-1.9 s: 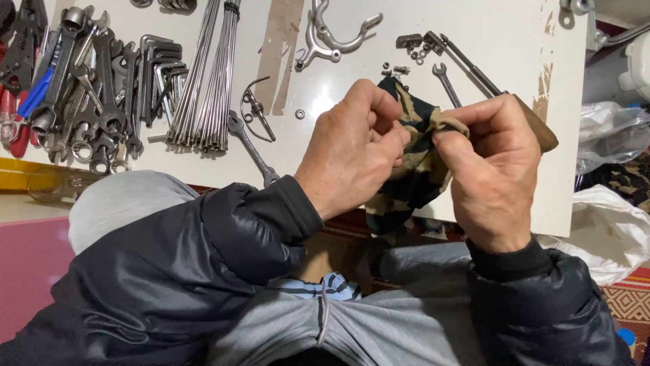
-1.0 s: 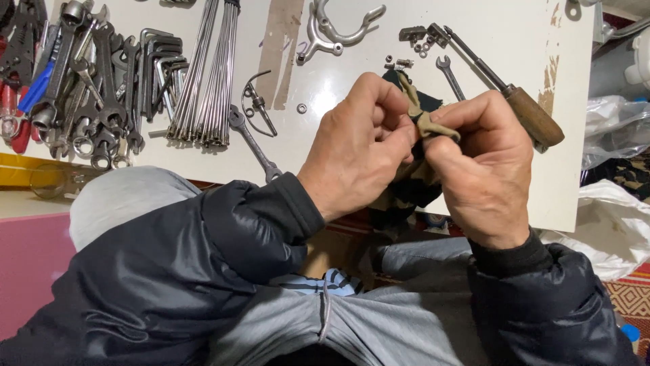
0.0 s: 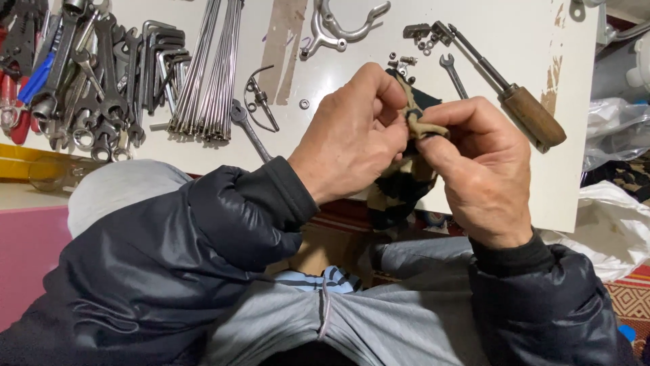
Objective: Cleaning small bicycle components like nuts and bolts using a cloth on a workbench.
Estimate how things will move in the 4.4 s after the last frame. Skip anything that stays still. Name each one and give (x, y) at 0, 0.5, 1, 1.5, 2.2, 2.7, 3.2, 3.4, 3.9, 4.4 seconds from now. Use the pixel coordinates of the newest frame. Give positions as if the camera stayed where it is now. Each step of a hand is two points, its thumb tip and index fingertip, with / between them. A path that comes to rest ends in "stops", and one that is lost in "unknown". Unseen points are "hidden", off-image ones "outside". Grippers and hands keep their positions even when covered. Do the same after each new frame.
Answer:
camouflage cloth: (406, 163) (414, 169) (409, 175) (408, 176) (423, 173) (421, 170) (416, 174) (421, 172) (423, 174) (417, 173)
left hand: (399, 124)/(397, 108) (413, 125)/(408, 108) (417, 135)/(408, 121) (393, 142)/(405, 125) (427, 135)/(419, 118) (424, 137)/(423, 126) (416, 129)/(416, 116) (422, 130)/(416, 118) (423, 126)/(419, 113) (418, 124)/(412, 109)
right hand: (422, 136)/(422, 122) (435, 135)/(444, 122) (431, 148)/(443, 133) (425, 157)/(428, 141) (449, 138)/(462, 122) (446, 134)/(469, 116) (436, 147)/(446, 130) (448, 131)/(469, 115) (444, 134)/(461, 124) (442, 135)/(453, 117)

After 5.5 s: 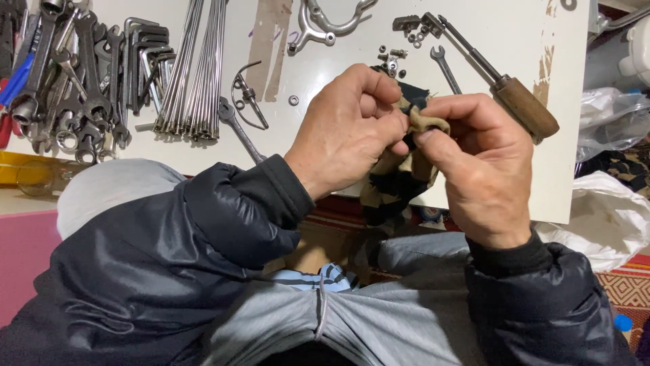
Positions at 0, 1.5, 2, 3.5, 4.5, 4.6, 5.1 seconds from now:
left hand: (399, 120)/(397, 101) (401, 119)/(398, 106) (402, 120)/(400, 101) (401, 122)/(416, 118) (407, 119)/(416, 114) (399, 126)/(415, 122) (393, 124)/(414, 115)
right hand: (421, 131)/(426, 116) (430, 132)/(423, 121) (428, 129)/(429, 119) (422, 131)/(415, 125) (426, 127)/(427, 121) (424, 125)/(418, 122) (426, 127)/(418, 119)

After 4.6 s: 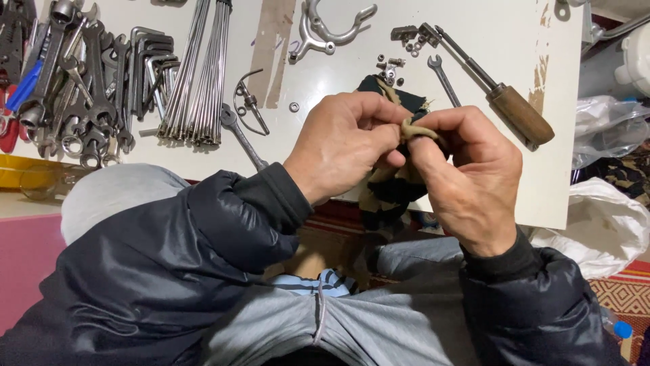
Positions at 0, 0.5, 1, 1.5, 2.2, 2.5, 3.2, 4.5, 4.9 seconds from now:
camouflage cloth: (396, 168) (395, 167) (405, 166) (402, 168) (383, 138) (400, 156) (412, 148) stops
left hand: (397, 133)/(412, 129) (391, 131)/(411, 122) (408, 129)/(414, 121) (405, 130)/(412, 123) (408, 147)/(408, 148) (395, 137)/(397, 135) (257, 81)/(272, 89) (277, 106)/(291, 104) (271, 109)/(288, 109)
right hand: (420, 132)/(415, 128) (423, 134)/(415, 126) (424, 130)/(426, 112) (421, 130)/(423, 122) (424, 142)/(423, 125) (439, 133)/(447, 116) (458, 133)/(469, 111) (446, 142)/(445, 123) (454, 139)/(452, 128)

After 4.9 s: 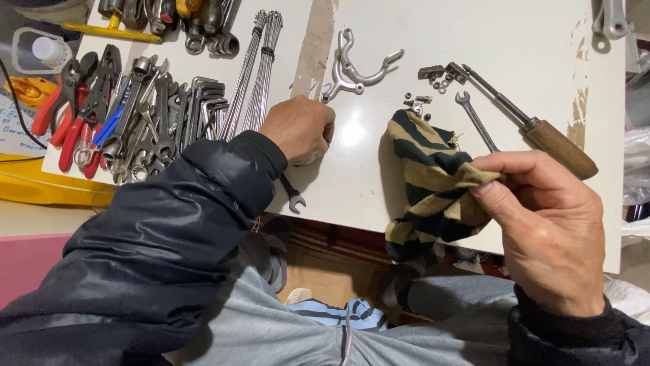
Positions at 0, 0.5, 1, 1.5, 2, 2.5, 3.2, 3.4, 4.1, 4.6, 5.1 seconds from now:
camouflage cloth: (431, 185) (431, 188) (428, 189) (428, 188) (422, 194) (427, 188) (428, 197) (435, 197) (428, 197) (433, 197) (427, 195)
small steel nut: hidden hidden hidden (342, 124) hidden hidden hidden hidden (429, 161) (433, 161) hidden
left hand: (304, 144)/(320, 144) (311, 142)/(322, 144) (310, 143)/(321, 147) (338, 125)/(342, 123) (403, 176)/(403, 159) (421, 166)/(406, 150) (429, 182)/(414, 164) (428, 167)/(414, 153) (424, 159)/(439, 154) (429, 166)/(435, 159) (428, 173)/(438, 172)
right hand: (477, 178)/(474, 167) (471, 183)/(465, 172) (465, 186)/(458, 174) (467, 177)/(461, 164) (434, 182)/(415, 172) (453, 166)/(455, 156) (444, 182)/(448, 173) (468, 164)/(481, 156) (455, 169)/(461, 154) (457, 166)/(475, 159) (446, 175)/(450, 163)

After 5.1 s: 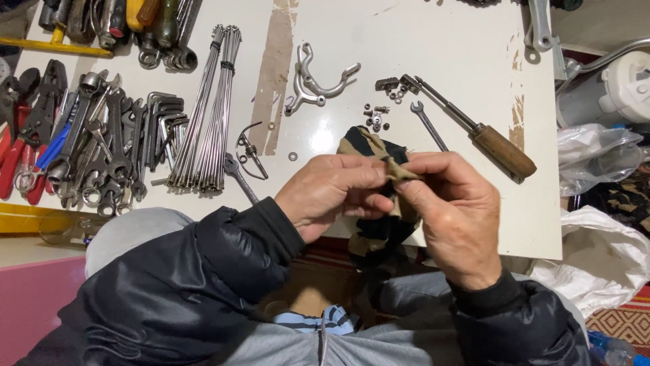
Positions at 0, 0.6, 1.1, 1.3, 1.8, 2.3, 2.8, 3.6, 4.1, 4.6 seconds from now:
camouflage cloth: (386, 198) (384, 199) (379, 198) (380, 198) (382, 197) (386, 196) (386, 198) (380, 196) (381, 187) (370, 204)
left hand: (386, 177)/(396, 176) (392, 177)/(394, 177) (391, 174)/(394, 184) (393, 175)/(391, 186) (395, 170)/(398, 180) (399, 172)/(409, 176) (400, 180)/(412, 183) (395, 171)/(408, 174) (399, 171)/(414, 171) (384, 159)/(401, 161)
right hand: (402, 178)/(404, 168) (408, 179)/(406, 173) (404, 176)/(405, 167) (407, 170)/(411, 163) (403, 175)/(409, 163) (411, 170)/(411, 164) (413, 171)/(414, 164) (410, 175)/(410, 169) (417, 171)/(416, 160) (389, 164)/(393, 158)

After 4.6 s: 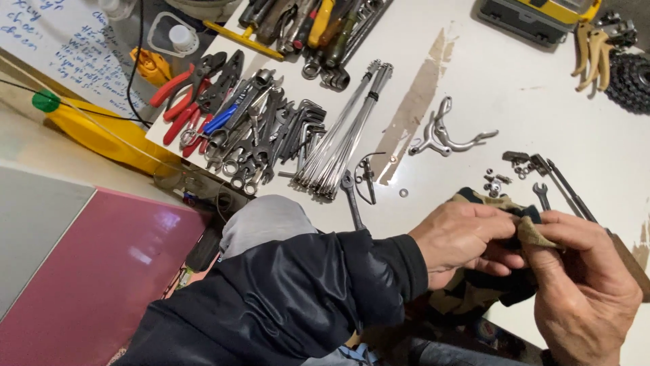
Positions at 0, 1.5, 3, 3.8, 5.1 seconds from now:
camouflage cloth: (493, 264) (499, 255) (499, 254) (502, 257) (511, 260)
left hand: (518, 226)/(533, 234) (516, 214)/(522, 226) (509, 238)/(509, 247) (517, 232)/(516, 243) (519, 235)/(515, 241)
right hand: (530, 235)/(538, 231) (530, 229)/(533, 221) (529, 241)/(550, 239) (533, 244)/(543, 232) (536, 240)/(539, 235)

